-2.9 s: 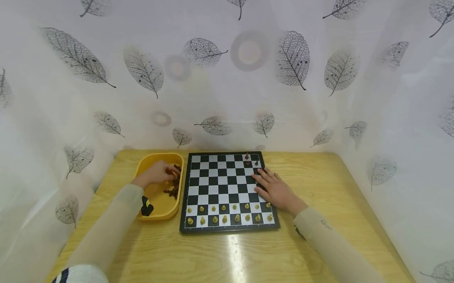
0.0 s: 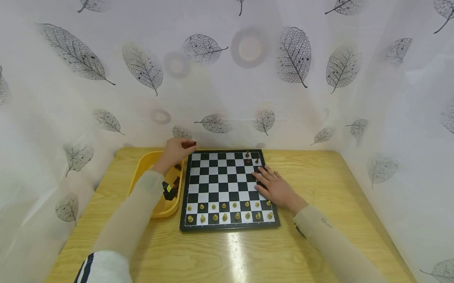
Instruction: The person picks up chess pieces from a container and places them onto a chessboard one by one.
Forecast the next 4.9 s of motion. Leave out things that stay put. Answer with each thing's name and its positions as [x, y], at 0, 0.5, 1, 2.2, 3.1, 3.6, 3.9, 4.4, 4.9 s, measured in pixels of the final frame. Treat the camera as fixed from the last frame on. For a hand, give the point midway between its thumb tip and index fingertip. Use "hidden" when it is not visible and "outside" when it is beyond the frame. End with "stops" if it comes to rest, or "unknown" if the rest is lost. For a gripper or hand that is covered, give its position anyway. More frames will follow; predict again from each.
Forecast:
dark brown chess piece: [191, 144] [201, 143] [209, 146] [220, 151] stops
left hand: [195, 146] [206, 144] [213, 147] [222, 153] [223, 156] [223, 155] [222, 156] [212, 139] [186, 144]

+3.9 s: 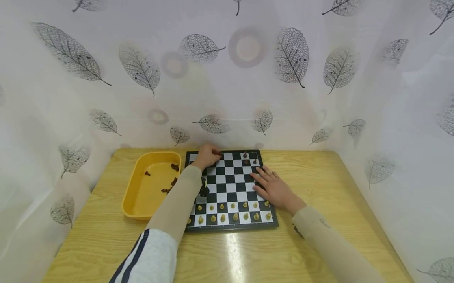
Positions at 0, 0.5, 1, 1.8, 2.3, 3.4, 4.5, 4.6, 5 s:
dark brown chess piece: hidden hidden hidden hidden hidden [171, 186] [168, 179] [168, 178] [162, 173]
left hand: [220, 156] [210, 140] [184, 144] [170, 176] [172, 186] [173, 188] [172, 183] [172, 183] [171, 178]

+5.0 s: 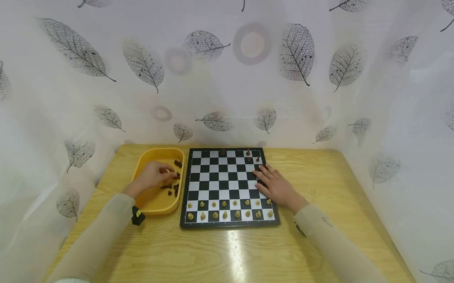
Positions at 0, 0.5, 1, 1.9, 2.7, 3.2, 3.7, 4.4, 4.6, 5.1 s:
dark brown chess piece: [165, 171] [163, 164] [165, 154] [190, 144] [201, 147] [203, 148] [204, 149] stops
left hand: [174, 175] [172, 167] [174, 158] [198, 147] [206, 151] stops

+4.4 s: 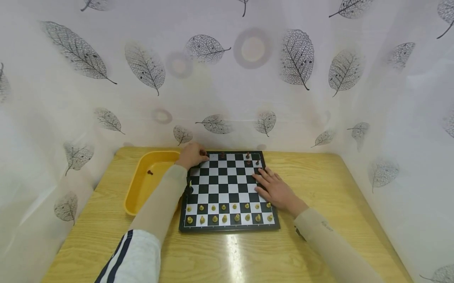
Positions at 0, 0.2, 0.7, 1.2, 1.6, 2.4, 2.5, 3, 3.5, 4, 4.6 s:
dark brown chess piece: [176, 179] [176, 179] [176, 179] [176, 179] [176, 179] [176, 179] [176, 179] [175, 178] [172, 175] [170, 173] [170, 172]
left hand: [207, 157] [207, 157] [206, 154] [197, 143] [178, 148] [173, 174] stops

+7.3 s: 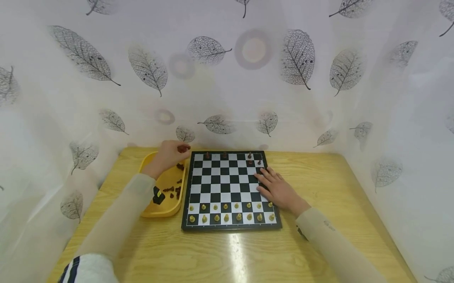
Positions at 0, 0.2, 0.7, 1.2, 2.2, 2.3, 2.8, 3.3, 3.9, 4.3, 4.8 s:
dark brown chess piece: [183, 149] [188, 146] [199, 143] [209, 145] [213, 150] [213, 151] [213, 152] [214, 153] stops
left hand: [189, 151] [194, 149] [205, 146] [213, 148] [217, 153] [216, 153] [216, 154] [216, 154] [212, 144] [199, 141] [179, 156]

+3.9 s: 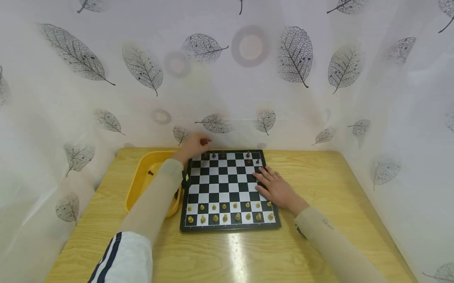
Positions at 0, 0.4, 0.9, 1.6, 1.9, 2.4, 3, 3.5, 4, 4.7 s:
dark brown chess piece: [166, 190] [166, 190] [166, 190] [166, 190] [166, 190] [167, 189] [165, 185] [165, 175] [166, 169] [174, 157]
left hand: [210, 144] [197, 141] [176, 156] [168, 183] [165, 188] [164, 191] [164, 186] [166, 176] [166, 167] [176, 154]

